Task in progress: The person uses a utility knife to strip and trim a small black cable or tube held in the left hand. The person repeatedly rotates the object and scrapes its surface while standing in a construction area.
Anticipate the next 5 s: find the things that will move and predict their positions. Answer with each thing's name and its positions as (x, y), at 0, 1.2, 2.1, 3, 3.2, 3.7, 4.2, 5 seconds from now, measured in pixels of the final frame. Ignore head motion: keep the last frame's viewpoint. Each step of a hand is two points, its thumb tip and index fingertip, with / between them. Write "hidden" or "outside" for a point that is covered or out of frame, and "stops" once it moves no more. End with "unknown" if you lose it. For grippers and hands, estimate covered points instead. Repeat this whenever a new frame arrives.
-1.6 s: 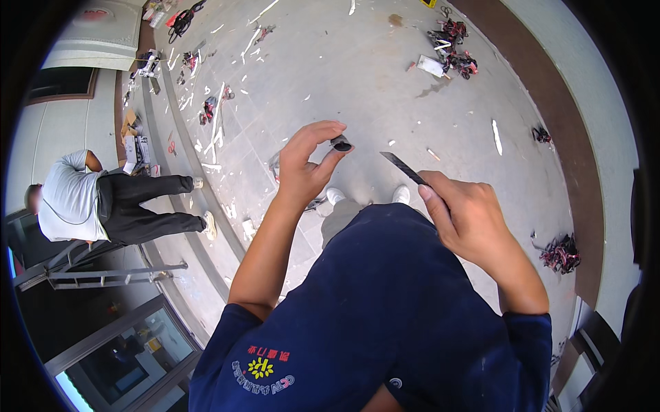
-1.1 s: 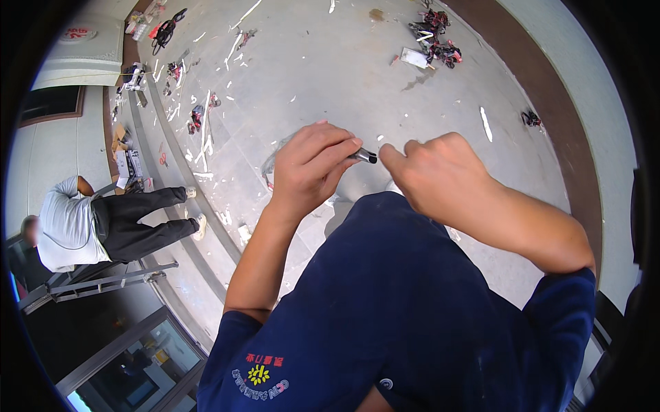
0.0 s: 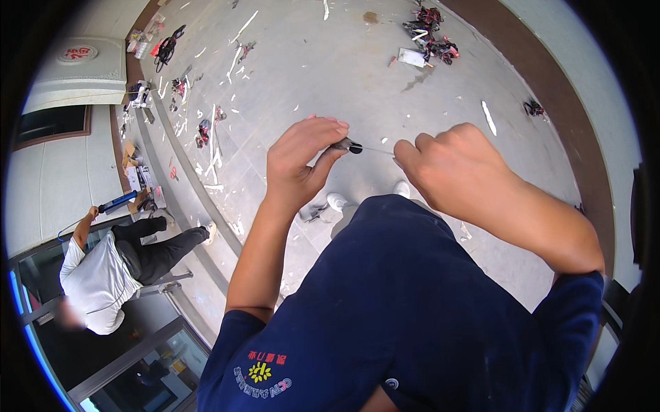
red and black utility knife: (392, 154) (409, 251) (418, 242) (418, 234) (422, 229) (417, 253) (419, 260) (439, 230)
red nozzle tube with black tip: (344, 144) (347, 217) (390, 232) (371, 221) (366, 229) (374, 241) (386, 249) (355, 223)
left hand: (343, 146)/(341, 135) (359, 223)/(355, 198) (386, 237)/(391, 219) (373, 231)/(377, 213) (369, 238)/(372, 219) (375, 248)/(380, 228) (384, 256)/(391, 239) (366, 224)/(364, 212)
right hand: (419, 166)/(423, 161) (420, 264)/(433, 269) (429, 254)/(447, 256) (430, 242)/(446, 248) (431, 239)/(450, 248) (426, 262)/(445, 268) (429, 270)/(446, 275) (438, 241)/(450, 244)

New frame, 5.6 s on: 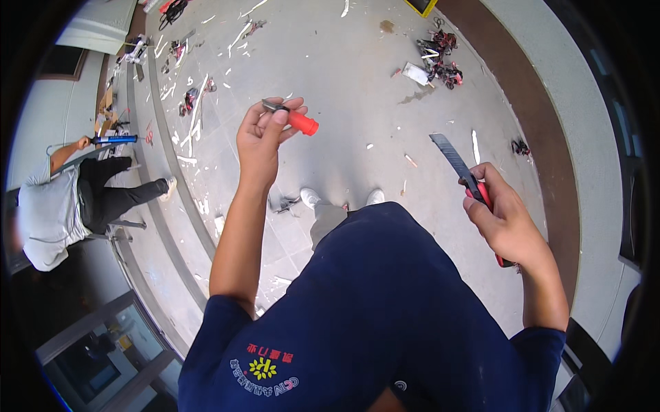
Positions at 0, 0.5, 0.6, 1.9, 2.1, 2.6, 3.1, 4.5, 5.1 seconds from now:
red and black utility knife: (475, 191) (435, 179) (434, 175) (495, 70) (439, 69) (470, 133) (460, 135) (400, 126) (370, 116)
red nozzle tube with black tip: (292, 117) (285, 107) (291, 107) (353, 109) (375, 125) (281, 119) (285, 161) (271, 85) (299, 100)
left hand: (279, 102)/(283, 99) (262, 97)/(278, 100) (267, 97)/(283, 100) (356, 100)/(371, 108) (363, 113)/(377, 121) (268, 117)/(272, 109) (247, 145)/(295, 130) (275, 90)/(265, 71) (292, 104)/(296, 82)
right hand: (469, 199)/(472, 191) (439, 195)/(435, 166) (441, 192)/(435, 162) (448, 72)/(453, 63) (424, 80)/(428, 73) (458, 142)/(458, 142) (447, 144)/(447, 143) (429, 169)/(417, 126) (431, 148)/(401, 108)

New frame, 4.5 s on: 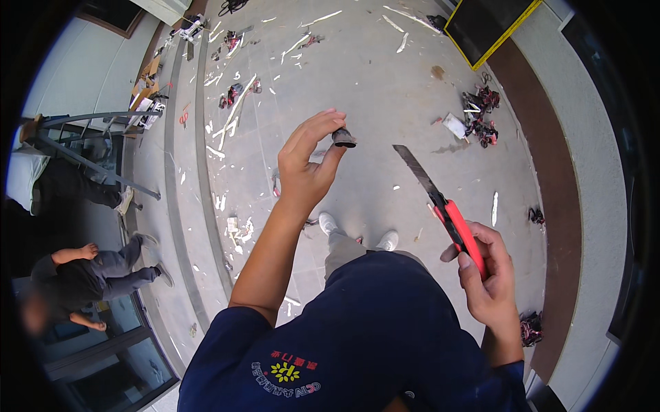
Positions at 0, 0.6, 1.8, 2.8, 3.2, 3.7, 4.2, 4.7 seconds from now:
red and black utility knife: (449, 214) (431, 206) (421, 219) (405, 213) (399, 221) (402, 217) (415, 223) (458, 221)
red nozzle tube with black tip: (341, 137) (363, 159) (339, 173) (355, 174) (358, 194) (374, 198) (383, 204) (338, 131)
left hand: (342, 141)/(341, 122) (355, 160)/(367, 142) (356, 164)/(345, 156) (359, 170)/(366, 167) (360, 183)/(367, 184) (373, 194)/(384, 194) (380, 194)/(391, 195) (345, 135)/(342, 108)
right hand: (462, 258)/(463, 219) (470, 243)/(459, 208) (454, 267)/(445, 226) (428, 267)/(418, 219) (427, 271)/(409, 221) (422, 263)/(412, 221) (444, 265)/(430, 229) (474, 251)/(469, 226)

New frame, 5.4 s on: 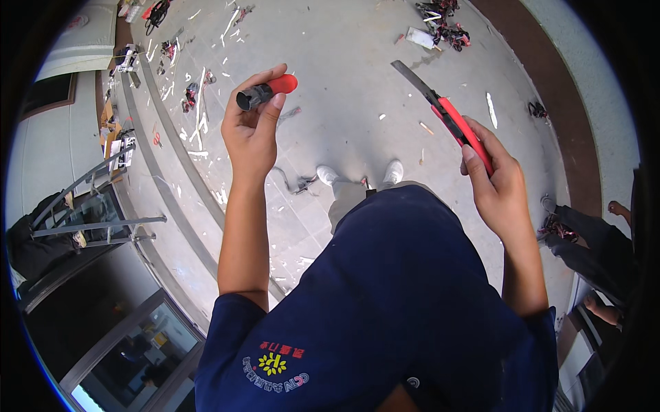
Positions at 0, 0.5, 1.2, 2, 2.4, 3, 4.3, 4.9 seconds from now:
red and black utility knife: (448, 113) (436, 117) (447, 115) (411, 162) (403, 179) (406, 155) (438, 143) (425, 179)
red nozzle tube with black tip: (266, 92) (242, 103) (256, 104) (285, 106) (287, 115) (310, 112) (307, 105) (313, 124)
left hand: (281, 95)/(271, 73) (221, 109)/(234, 89) (240, 105)/(269, 81) (300, 108)/(282, 90) (302, 107)/(280, 99) (305, 111)/(305, 101) (308, 114)/(303, 95) (315, 128)/(312, 106)
right hand: (466, 149)/(464, 122) (466, 158)/(453, 128) (481, 159)/(467, 127) (455, 200)/(442, 163) (456, 213)/(442, 176) (458, 194)/(448, 160) (475, 186)/(469, 159) (468, 215)/(464, 183)

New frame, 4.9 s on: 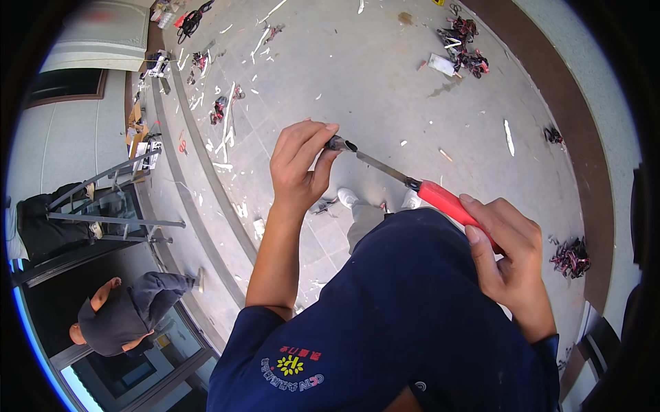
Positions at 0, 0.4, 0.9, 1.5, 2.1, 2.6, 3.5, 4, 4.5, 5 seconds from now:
red and black utility knife: (431, 194) (426, 196) (425, 197) (445, 201) (427, 195) (457, 187) (439, 208) (449, 192) (434, 195) (407, 180)
red nozzle tube with black tip: (335, 142) (352, 157) (375, 167) (342, 145) (372, 159) (341, 141) (345, 142) (355, 142) (360, 150) (360, 151)
left hand: (337, 146)/(334, 126) (350, 154)/(353, 142) (369, 155)/(376, 153) (342, 143)/(339, 130) (364, 151)/(371, 147) (349, 142)/(338, 131) (339, 139)/(344, 130) (355, 143)/(353, 132) (353, 150)/(360, 138) (353, 152)/(361, 139)
right hand: (470, 228)/(465, 198) (464, 233)/(461, 202) (465, 230)/(460, 206) (483, 234)/(478, 210) (461, 232)/(458, 207) (495, 215)/(484, 197) (480, 231)/(471, 211) (485, 223)/(479, 201) (482, 223)/(471, 201) (439, 215)/(433, 190)

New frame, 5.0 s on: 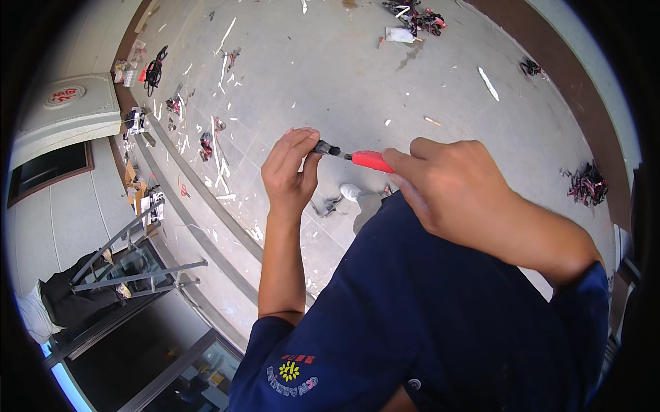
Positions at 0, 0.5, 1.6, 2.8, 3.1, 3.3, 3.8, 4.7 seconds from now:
red and black utility knife: (366, 159) (370, 163) (397, 138) (399, 165) (392, 175) (381, 172) (368, 175) (364, 165)
red nozzle tube with black tip: (322, 146) (298, 149) (301, 150) (296, 150) (307, 162) (316, 165) (330, 171) (317, 160)
left hand: (318, 149)/(318, 135) (299, 150)/(295, 137) (309, 153)/(299, 139) (299, 160)/(299, 132) (305, 175)/(314, 154) (313, 178)/(319, 161) (327, 171)/(331, 158) (319, 164)/(319, 145)
right hand: (410, 182)/(396, 160) (426, 180)/(408, 156) (447, 167)/(435, 140) (445, 187)/(432, 162) (450, 191)/(432, 165) (439, 191)/(426, 168) (415, 187)/(403, 167) (420, 184)/(400, 159)

